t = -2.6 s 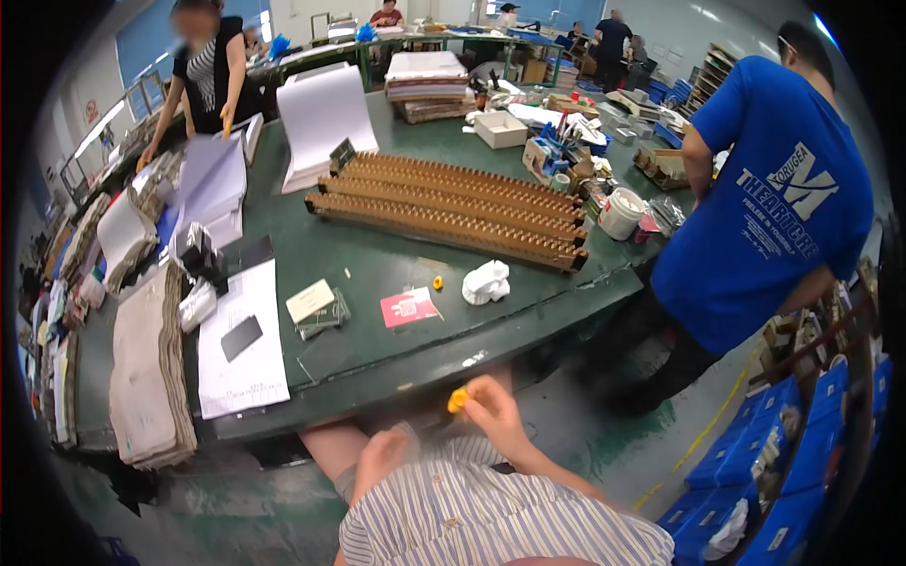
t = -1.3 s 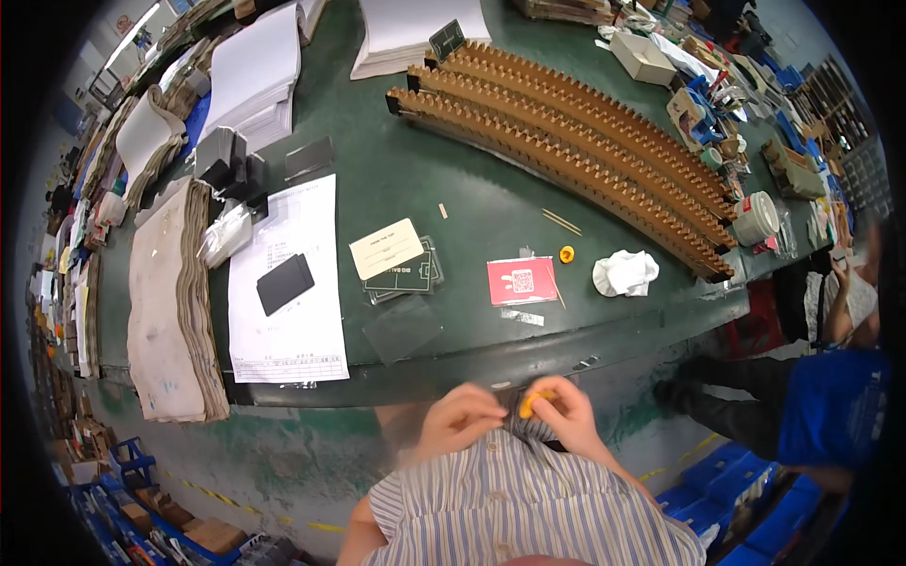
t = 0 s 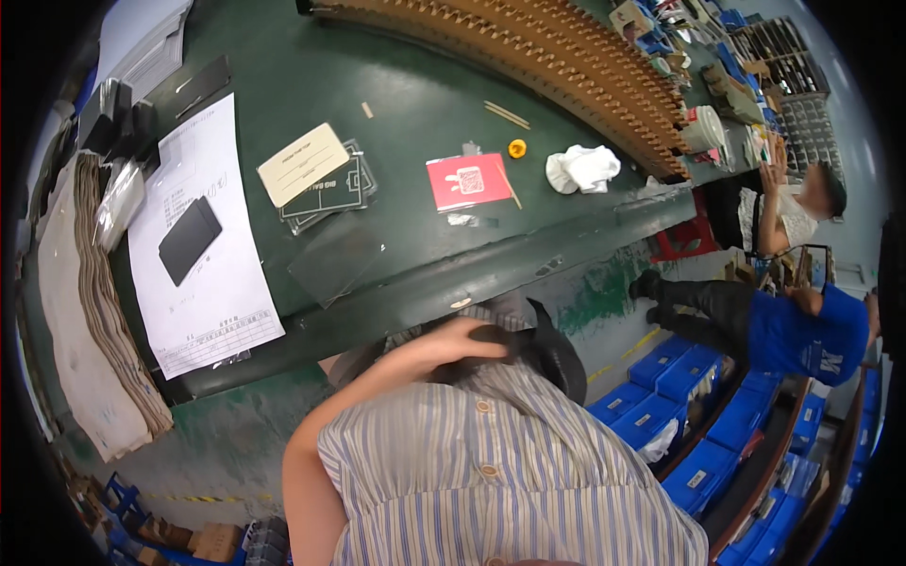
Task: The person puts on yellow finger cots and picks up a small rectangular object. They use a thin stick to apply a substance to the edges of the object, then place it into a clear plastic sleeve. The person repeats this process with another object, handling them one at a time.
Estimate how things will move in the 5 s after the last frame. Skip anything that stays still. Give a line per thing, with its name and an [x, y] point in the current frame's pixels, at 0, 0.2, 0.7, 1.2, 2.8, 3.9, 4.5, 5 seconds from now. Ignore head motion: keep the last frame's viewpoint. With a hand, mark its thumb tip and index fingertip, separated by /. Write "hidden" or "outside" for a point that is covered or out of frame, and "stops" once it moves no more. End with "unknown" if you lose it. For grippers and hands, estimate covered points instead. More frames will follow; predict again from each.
left hand: [506, 353]/[510, 344] [417, 374]/[418, 353] [370, 422]/[373, 411] [352, 414]/[346, 399] [479, 331]/[464, 313] [394, 293]/[414, 249] [461, 345]/[484, 317] [490, 389]/[507, 360]
right hand: [570, 386]/[561, 387] [577, 333]/[566, 334] [509, 289]/[506, 286] [503, 299]/[502, 293] [460, 312]/[461, 300] [453, 308]/[482, 307] [442, 330]/[432, 309] [483, 325]/[493, 330]

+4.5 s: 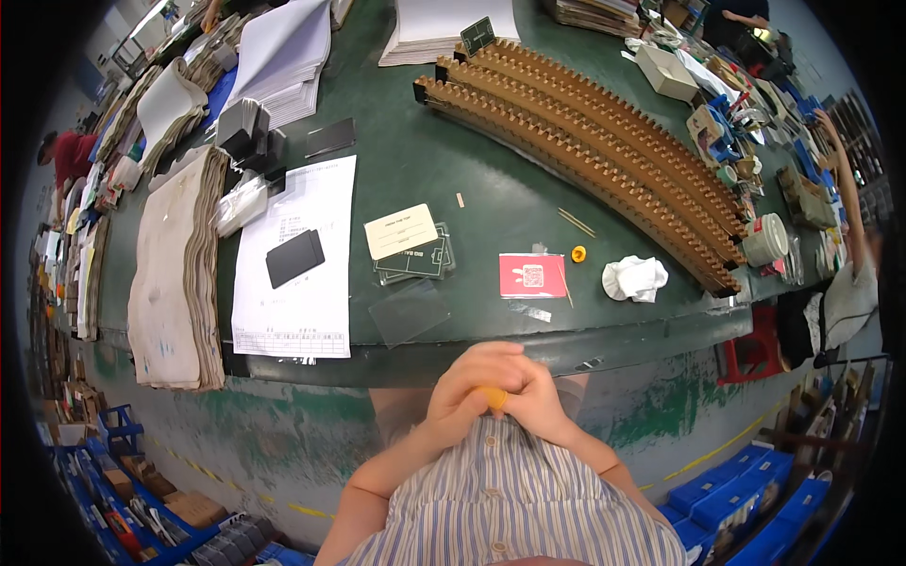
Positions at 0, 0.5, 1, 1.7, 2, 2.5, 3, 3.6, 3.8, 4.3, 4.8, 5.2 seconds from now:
white dispenser bottle with metal cap: hidden hidden hidden hidden hidden hidden hidden [96, 193] [96, 193] [96, 193] [96, 193] [114, 188]
left hand: [487, 401]/[514, 386] [500, 444]/[524, 427] [521, 422]/[543, 396] [519, 387]/[557, 367] [498, 359]/[544, 339] [479, 354]/[511, 336] [321, 355]/[358, 322] [100, 410]/[116, 399] [109, 391]/[120, 380] [99, 323]/[102, 318] [110, 212]/[105, 212] [125, 193]/[118, 184]
right hand: [482, 393]/[479, 374] [514, 395]/[523, 403] [517, 403]/[520, 414] [522, 378]/[519, 386] [528, 362]/[522, 370] [503, 351]/[498, 362] [367, 345]/[379, 337] [135, 412]/[137, 418] [112, 380]/[113, 388] [112, 358]/[117, 357] [115, 320]/[113, 333] [113, 333]/[115, 339]

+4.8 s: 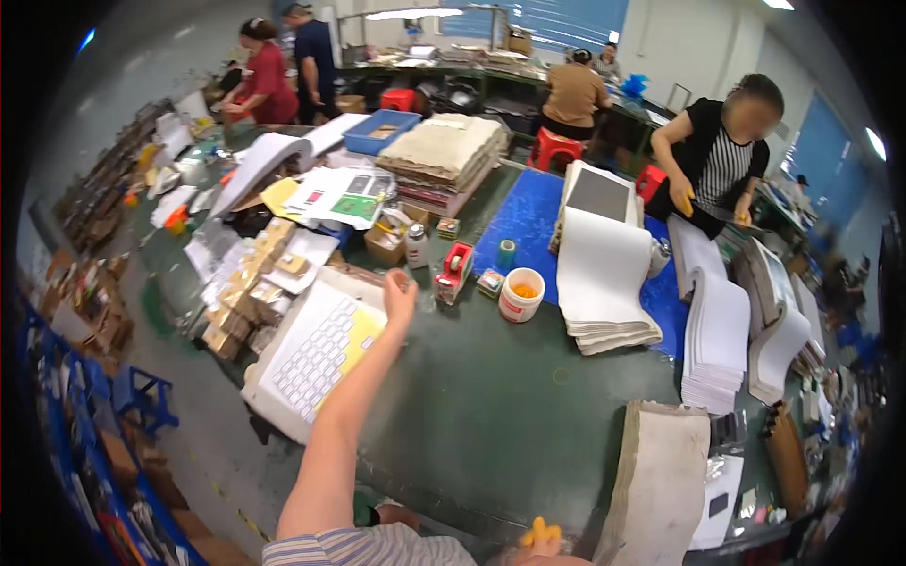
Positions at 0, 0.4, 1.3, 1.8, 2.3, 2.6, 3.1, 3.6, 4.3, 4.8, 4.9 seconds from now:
white dispenser bottle with metal cap: [418, 246] [417, 249] [675, 499] [745, 502] [732, 469] stops
left hand: [412, 285]/[399, 275] [422, 264]/[410, 239] [659, 512]/[675, 476] [735, 511]/[746, 486] [725, 477]/[731, 457] [727, 474]/[735, 450] outside/[724, 550] outside outside [726, 560]/[727, 559] [729, 560]/[728, 561]
right hand: [534, 522]/[535, 538] [466, 515]/[470, 524] outside outside unknown

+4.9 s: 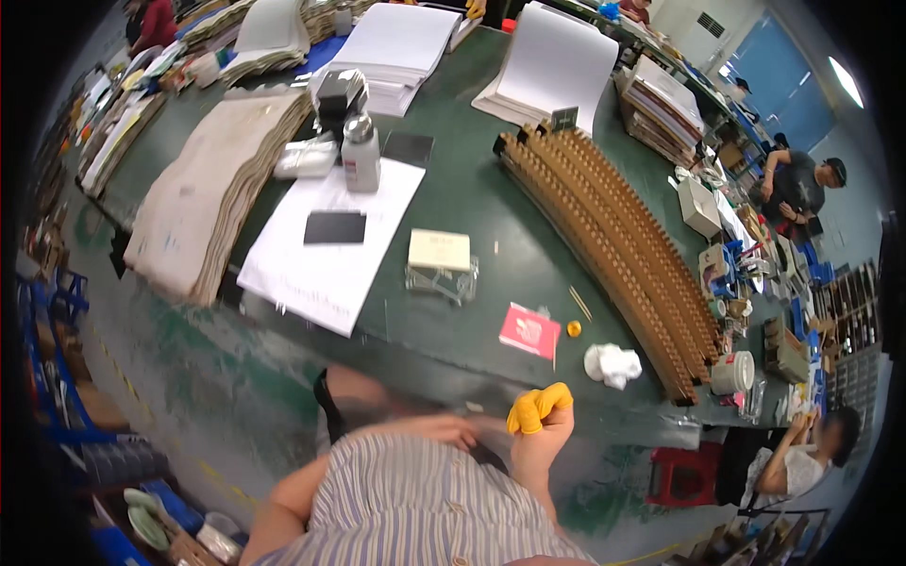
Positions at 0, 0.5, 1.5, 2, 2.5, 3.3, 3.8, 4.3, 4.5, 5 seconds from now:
left hand: [459, 435]/[474, 443] [519, 468]/[516, 449] [519, 436]/[520, 430] [518, 433]/[521, 428] [515, 409]/[527, 398] [533, 398]/[537, 379] [526, 385]/[527, 375] [527, 391]/[530, 379] [528, 370]/[539, 350] [505, 397]/[506, 371]
right hand: [515, 399]/[541, 413] [522, 449]/[586, 431] [560, 400]/[610, 408] [572, 386]/[610, 383] [540, 385]/[624, 377] [487, 400]/[557, 361] [484, 393]/[550, 357] [507, 386]/[568, 354] [512, 368]/[542, 343] [472, 389]/[505, 350]

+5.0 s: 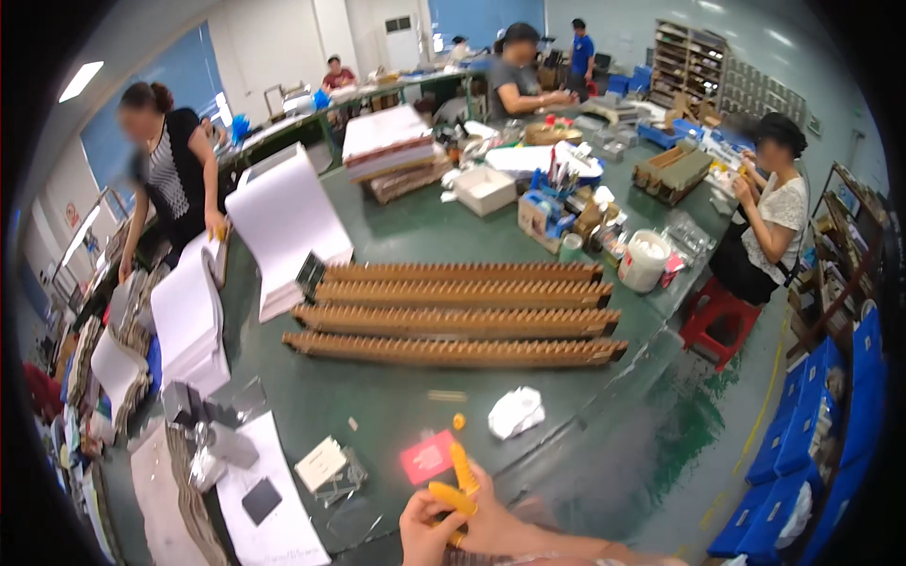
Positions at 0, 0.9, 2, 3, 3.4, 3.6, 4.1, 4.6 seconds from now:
pale gold metal card: [320, 463] [320, 463] [320, 463] [350, 491] [405, 512] [405, 527] [407, 521] [374, 522]
left hand: [463, 510]/[445, 492] [452, 557]/[446, 554] [381, 537]/[370, 534] [368, 533]/[350, 524] [379, 540]/[362, 514] [380, 542]/[380, 514] [377, 538]/[360, 508] [361, 536]/[335, 508]
right hand: [439, 524]/[423, 485] [421, 526]/[428, 475] [443, 490]/[413, 451] [370, 490]/[366, 472] [420, 517]/[414, 494] [417, 527]/[410, 505] [424, 507]/[416, 507] [384, 518]/[372, 500]

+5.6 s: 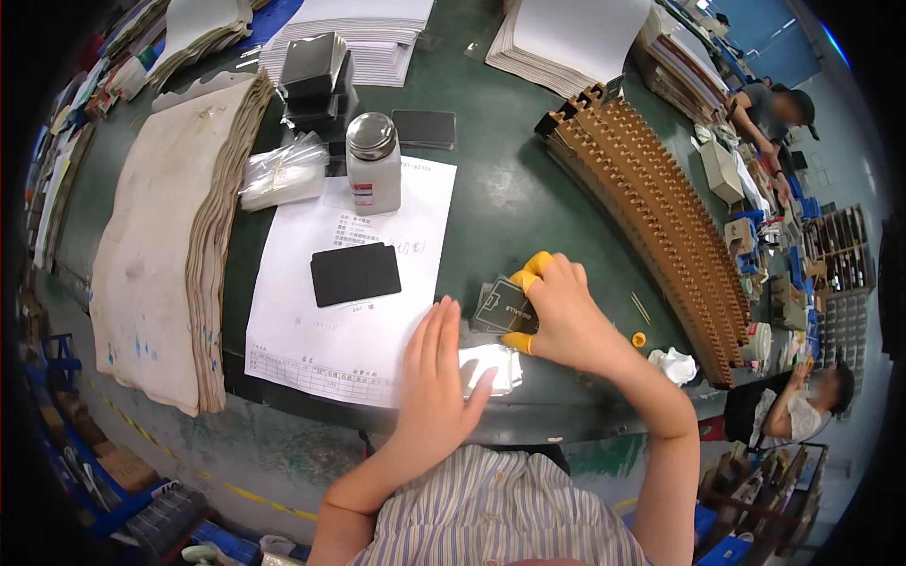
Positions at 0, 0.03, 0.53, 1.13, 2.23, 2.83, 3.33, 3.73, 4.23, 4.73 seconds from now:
pale gold metal card: [484, 371] [484, 371] [484, 371] [484, 371] [484, 371] [484, 371] [484, 371] [475, 371] [475, 374] [510, 406]
stack of dark cards with football pitch print: [510, 307] [508, 311] [521, 337] [516, 338] [551, 338] [581, 326] [580, 310] [531, 294] [516, 284] [516, 284]
left hand: [485, 372]/[457, 311] [489, 369]/[456, 305] [507, 356]/[487, 295] [504, 357]/[473, 292] [525, 373]/[502, 302] [530, 378]/[528, 318] [521, 372]/[524, 326] [472, 395]/[465, 347] [469, 391]/[462, 355] [483, 409]/[484, 386]
right hand: [520, 325]/[522, 284] [520, 328]/[522, 289] [516, 360]/[531, 304] [508, 367]/[526, 311] [559, 344]/[566, 319] [601, 319]/[576, 303] [597, 304]/[576, 290] [542, 292]/[537, 271] [529, 316]/[535, 277] [549, 392]/[546, 377]

